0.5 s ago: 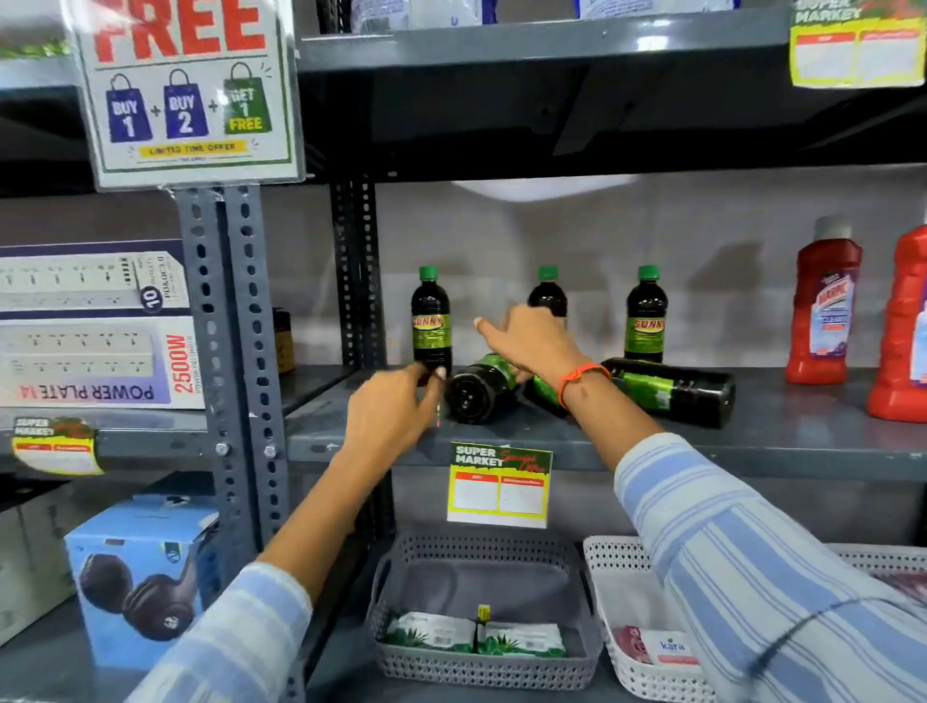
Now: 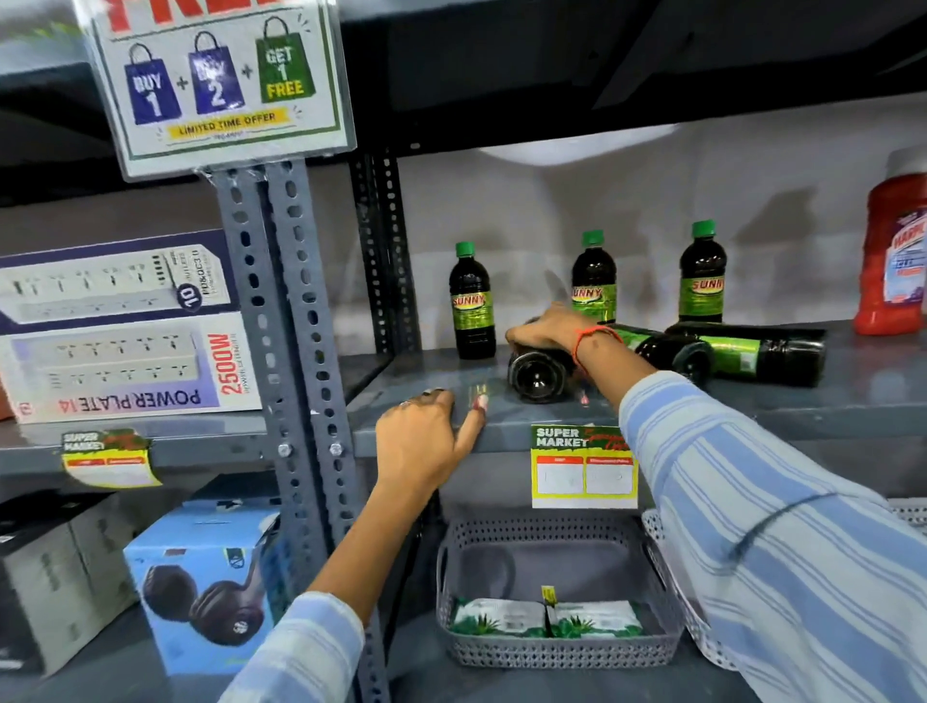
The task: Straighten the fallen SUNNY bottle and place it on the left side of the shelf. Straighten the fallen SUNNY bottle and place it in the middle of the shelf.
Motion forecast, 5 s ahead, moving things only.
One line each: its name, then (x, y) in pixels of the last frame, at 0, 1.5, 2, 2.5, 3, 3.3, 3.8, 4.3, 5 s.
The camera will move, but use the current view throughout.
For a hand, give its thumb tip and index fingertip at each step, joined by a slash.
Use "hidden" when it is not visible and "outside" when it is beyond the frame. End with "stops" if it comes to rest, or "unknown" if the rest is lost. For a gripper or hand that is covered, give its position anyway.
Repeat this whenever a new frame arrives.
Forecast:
dark SUNNY bottle with green cap: (542, 368) (456, 321) stops
dark SUNNY bottle with green cap: (656, 354) (656, 354) (656, 354) (676, 363) (658, 303) (669, 304) (660, 302) (646, 305) (647, 310)
left hand: (480, 398)/(446, 429) (460, 399)/(423, 423) (524, 434)/(496, 387) (652, 395)/(601, 424) (637, 405)/(586, 408) (623, 402)/(577, 410) stops
right hand: (509, 333)/(551, 314) (434, 385)/(462, 353) (542, 318)/(566, 302) (617, 364)/(645, 350) (613, 332)/(646, 312) (614, 341)/(667, 318) (615, 346)/(663, 314) (616, 356)/(632, 330) (623, 369)/(634, 340)

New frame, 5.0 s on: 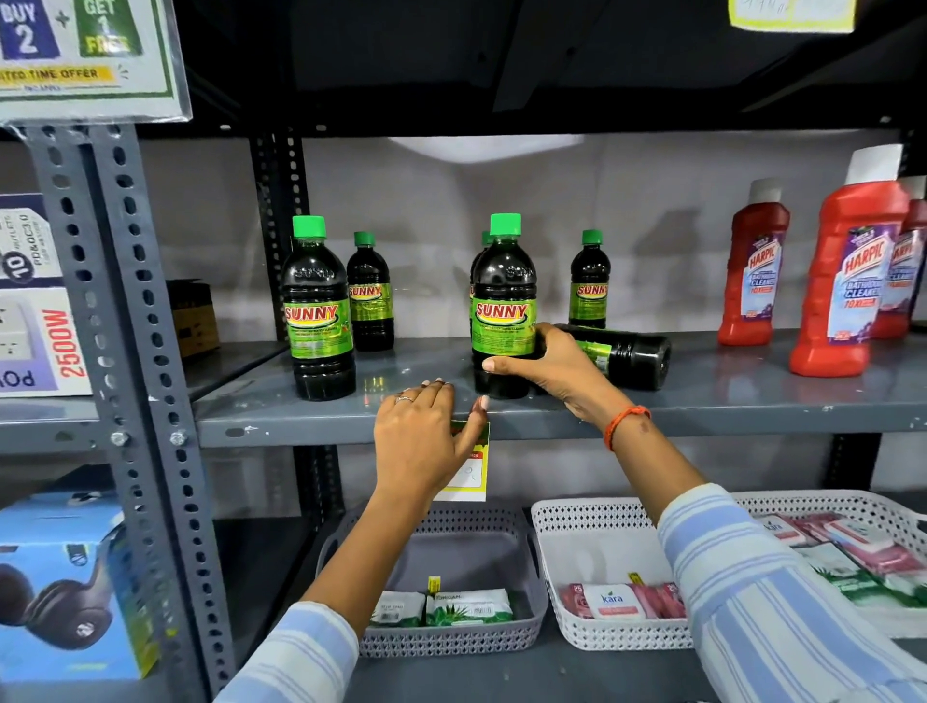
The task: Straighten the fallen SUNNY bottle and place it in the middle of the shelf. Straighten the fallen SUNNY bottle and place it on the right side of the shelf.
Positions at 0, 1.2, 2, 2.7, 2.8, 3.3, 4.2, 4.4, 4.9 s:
dark SUNNY bottle with green cap: (611, 355) (613, 310) (629, 305) (619, 303) (623, 303) (644, 309) (643, 310) (652, 308) (653, 309)
left hand: (474, 398)/(441, 405) (625, 383)/(589, 415) (620, 387)/(582, 411) (618, 387)/(581, 410) (619, 387)/(582, 411) (644, 384)/(586, 399) (665, 367)/(627, 347) (667, 360)/(609, 332) (529, 374)/(468, 336)
right hand: (481, 366)/(504, 339) (612, 327)/(639, 322) (602, 348)/(619, 334) (605, 356)/(615, 334) (608, 356)/(614, 342) (634, 354)/(630, 338) (676, 316)/(654, 326) (698, 307)/(681, 309) (525, 308)/(506, 325)

